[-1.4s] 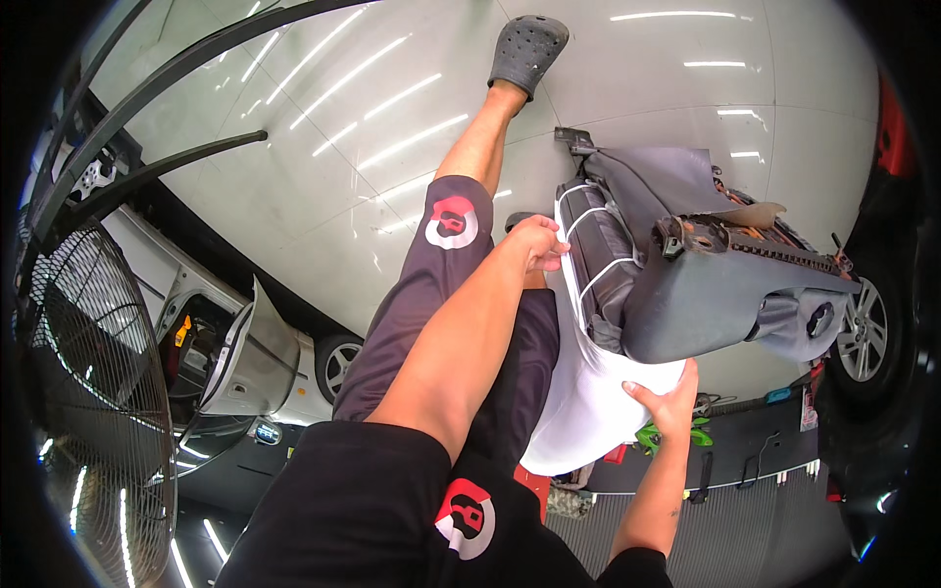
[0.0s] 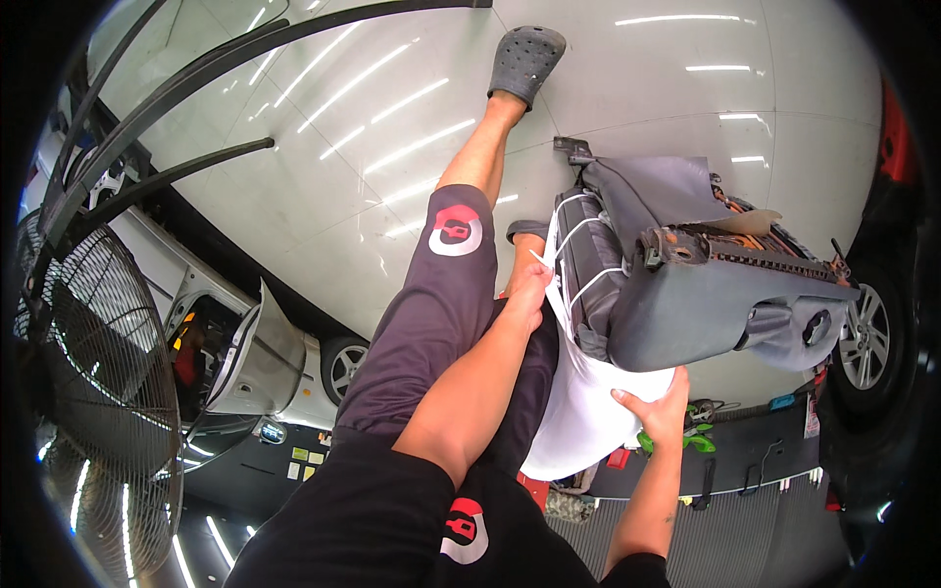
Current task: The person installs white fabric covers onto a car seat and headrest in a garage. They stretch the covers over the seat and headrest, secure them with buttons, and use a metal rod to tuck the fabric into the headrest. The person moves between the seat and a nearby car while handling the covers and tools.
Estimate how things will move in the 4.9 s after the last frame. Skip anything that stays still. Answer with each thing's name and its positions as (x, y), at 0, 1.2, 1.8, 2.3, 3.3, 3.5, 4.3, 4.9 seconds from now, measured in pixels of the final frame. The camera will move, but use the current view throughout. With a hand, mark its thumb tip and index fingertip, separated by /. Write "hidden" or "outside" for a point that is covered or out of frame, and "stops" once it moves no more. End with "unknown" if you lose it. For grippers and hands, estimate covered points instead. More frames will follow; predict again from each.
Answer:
white fabric seat cover: (588, 409) (589, 396) (585, 391) (580, 387) (567, 382) (582, 393) (576, 394) (572, 392)
left hand: (549, 270)/(552, 266) (563, 261)/(556, 248) (565, 260)/(570, 226) (527, 148)/(513, 138) (512, 50)/(535, 49) (519, 70)/(498, 57) (470, 85)/(456, 88) (588, 231)/(582, 208)
right hand: (616, 395)/(662, 357) (615, 360)/(721, 306) (612, 366)/(735, 322) (615, 365)/(733, 318) (613, 366)/(734, 318) (613, 365)/(730, 318) (608, 367)/(733, 309) (607, 365)/(734, 309)

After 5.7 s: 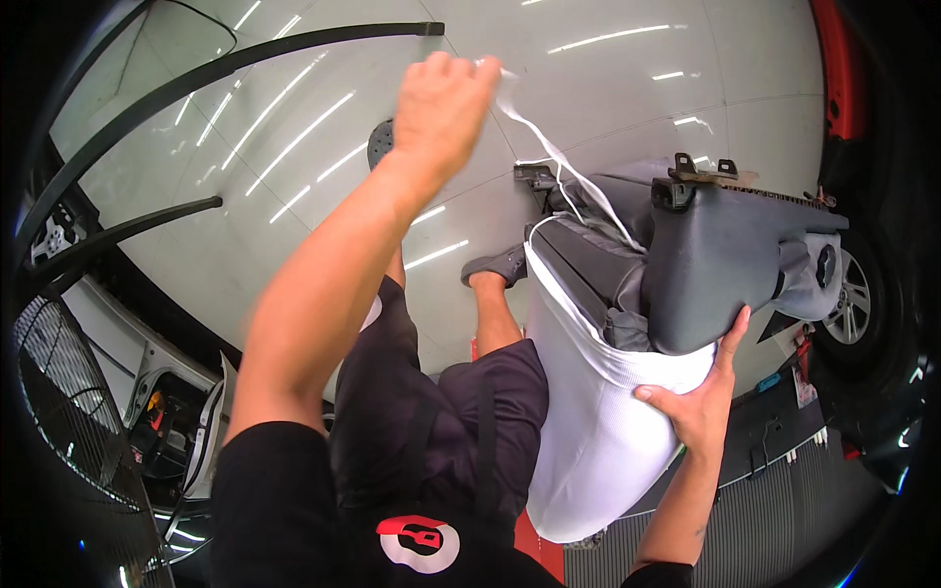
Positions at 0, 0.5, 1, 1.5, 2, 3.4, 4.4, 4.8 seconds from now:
white fabric seat cover: (600, 429) (598, 416) (597, 417) (598, 417) (596, 411) (605, 419) (602, 414) (628, 450)
left hand: (467, 116)/(485, 96) (534, 246)/(529, 246) (531, 262)/(524, 254) (529, 260)/(528, 249) (484, 193)/(487, 192) (450, 95)/(438, 85) (484, 53)/(478, 47) (620, 431)/(633, 370)
right hand: (636, 392)/(750, 305) (635, 394)/(757, 307) (639, 387)/(769, 303) (639, 391)/(765, 306) (635, 394)/(759, 310) (639, 377)/(755, 282) (640, 380)/(755, 279) (657, 352)/(755, 240)

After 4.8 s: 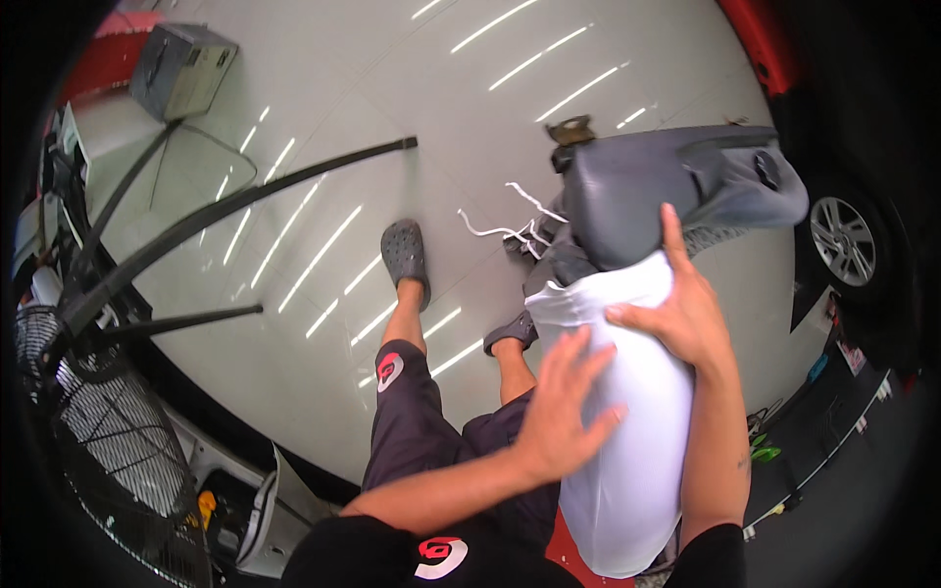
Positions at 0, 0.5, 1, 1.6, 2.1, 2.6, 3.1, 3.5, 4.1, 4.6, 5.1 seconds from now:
white fabric seat cover: (625, 412) (649, 421) (667, 435) (600, 336) (546, 310) (562, 323) (521, 280) (471, 267) (511, 276) stops
left hand: (615, 401)/(603, 341) (674, 412)/(666, 347) (715, 369)/(725, 323) (526, 37)/(587, 34) (502, 310)/(360, 188) (483, 274)/(332, 173) (416, 231)/(305, 151) (371, 251)/(282, 196) (351, 253)/(256, 199) (393, 247)/(261, 188) (389, 241)/(285, 186)
right hand: (615, 320)/(671, 210) (685, 435)/(699, 347) (579, 562)/(671, 477) (520, 451)/(613, 362) (614, 355)/(605, 360) (602, 377)/(588, 383) (588, 294)/(582, 290) (529, 236)/(523, 229) (571, 246)/(563, 244) (570, 268)/(555, 261) (567, 277)/(558, 277)

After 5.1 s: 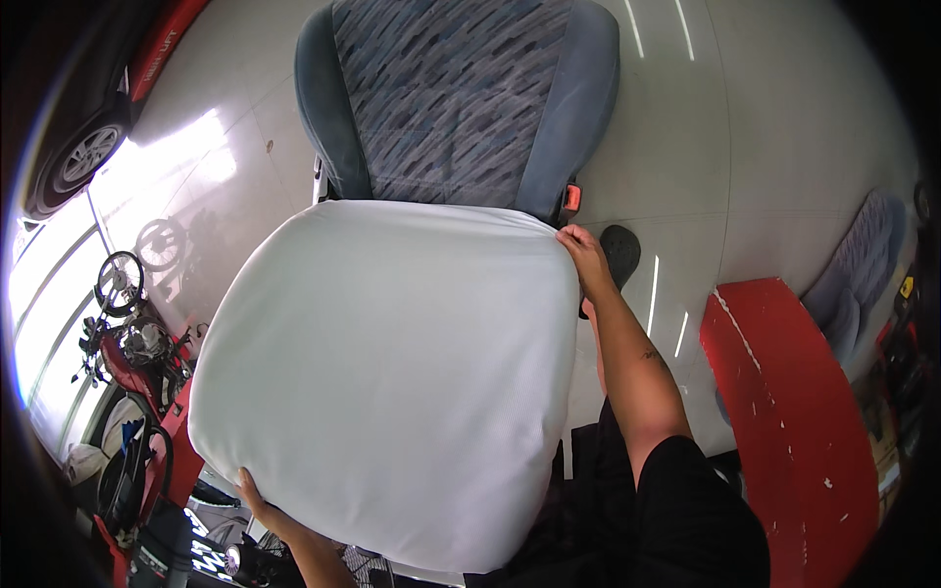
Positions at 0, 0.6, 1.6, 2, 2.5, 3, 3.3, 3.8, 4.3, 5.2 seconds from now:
white fabric seat cover: (390, 379) (391, 383) (395, 393) (407, 393) (399, 399) (383, 398) (382, 399) (382, 376) (347, 362) (297, 386)
left hand: (244, 473)/(250, 455) (241, 470)/(250, 449) (254, 472)/(250, 453) (262, 476)/(257, 457) (267, 470)/(257, 453) (251, 467)/(248, 448) (241, 453)/(251, 428) (301, 491)/(259, 466) (286, 502)/(269, 478) (297, 496)/(270, 476)
right hand: (558, 232)/(555, 239) (550, 261)/(553, 260) (577, 270)/(565, 271) (600, 258)/(591, 268) (577, 288)/(593, 296) (592, 287)/(628, 251) (602, 273)/(645, 253) (409, 193)/(442, 196) (362, 202)/(399, 199) (309, 299)/(326, 264)

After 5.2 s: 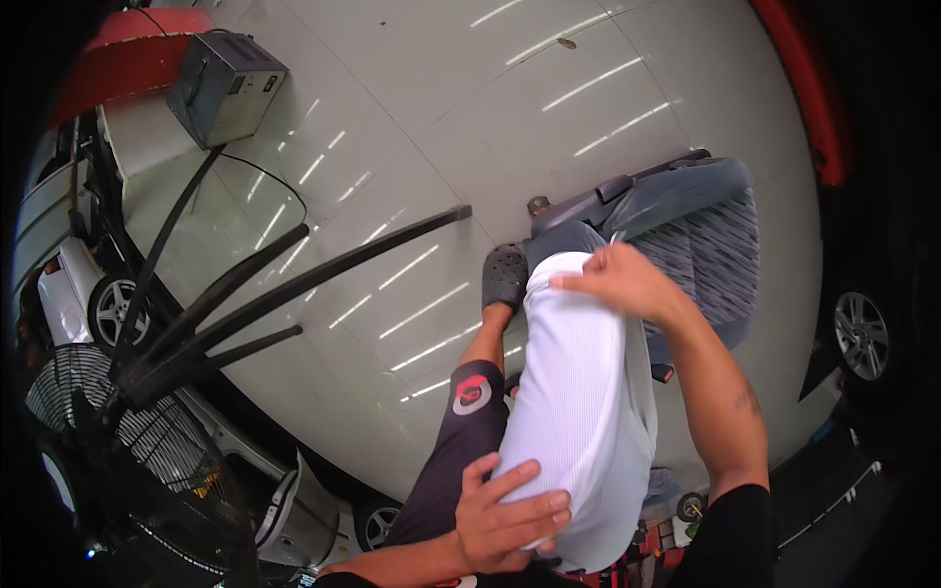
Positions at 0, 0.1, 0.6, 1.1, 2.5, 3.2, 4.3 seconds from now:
white fabric seat cover: (581, 404) (585, 419) (590, 463) (592, 511) (595, 536) (578, 499) (586, 515)
left hand: (547, 524)/(564, 508) (550, 520)/(563, 506) (536, 489)/(539, 485) (546, 491)/(545, 475) (543, 528)/(535, 529) (544, 522)/(534, 520) (561, 550)/(583, 534)
right hand: (567, 287)/(597, 285) (581, 329)/(606, 307) (620, 504)/(622, 495) (580, 542)/(563, 554) outside/(560, 583) (558, 544)/(574, 541) (573, 549)/(573, 538)

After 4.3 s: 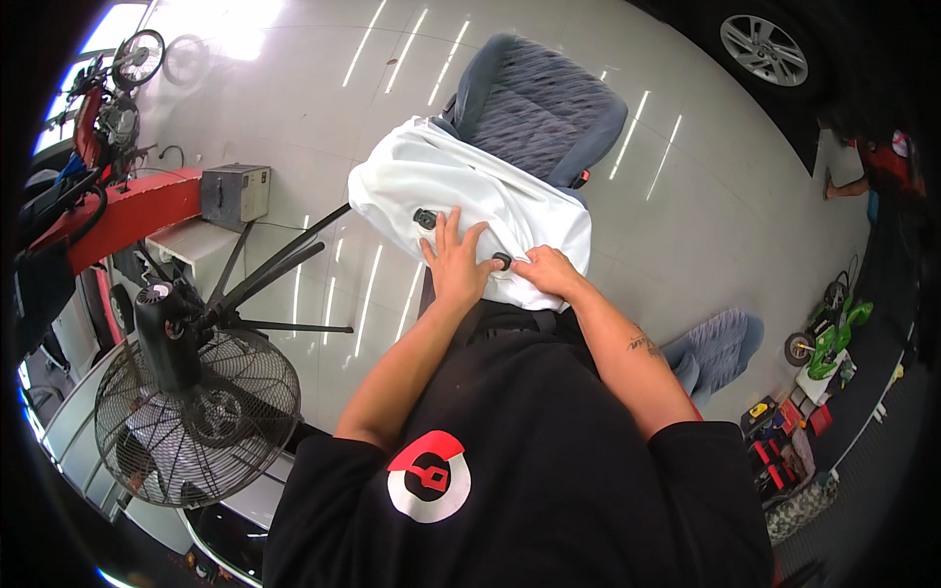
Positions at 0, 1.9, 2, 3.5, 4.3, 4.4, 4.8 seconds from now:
white fabric seat cover: (470, 209) (470, 213) (471, 212) (460, 201) (452, 205) stops
left hand: (498, 265)/(484, 226) (498, 255)/(502, 255) (498, 256)/(503, 256) (425, 238)/(410, 233) (435, 236)/(421, 222) (427, 240)/(408, 227) (404, 208)/(408, 178)
right hand: (514, 266)/(528, 275) (510, 285)/(524, 269) (508, 287)/(522, 270) (446, 242)/(424, 214) (447, 229)/(431, 209) (445, 230)/(433, 203) (447, 220)/(443, 182)

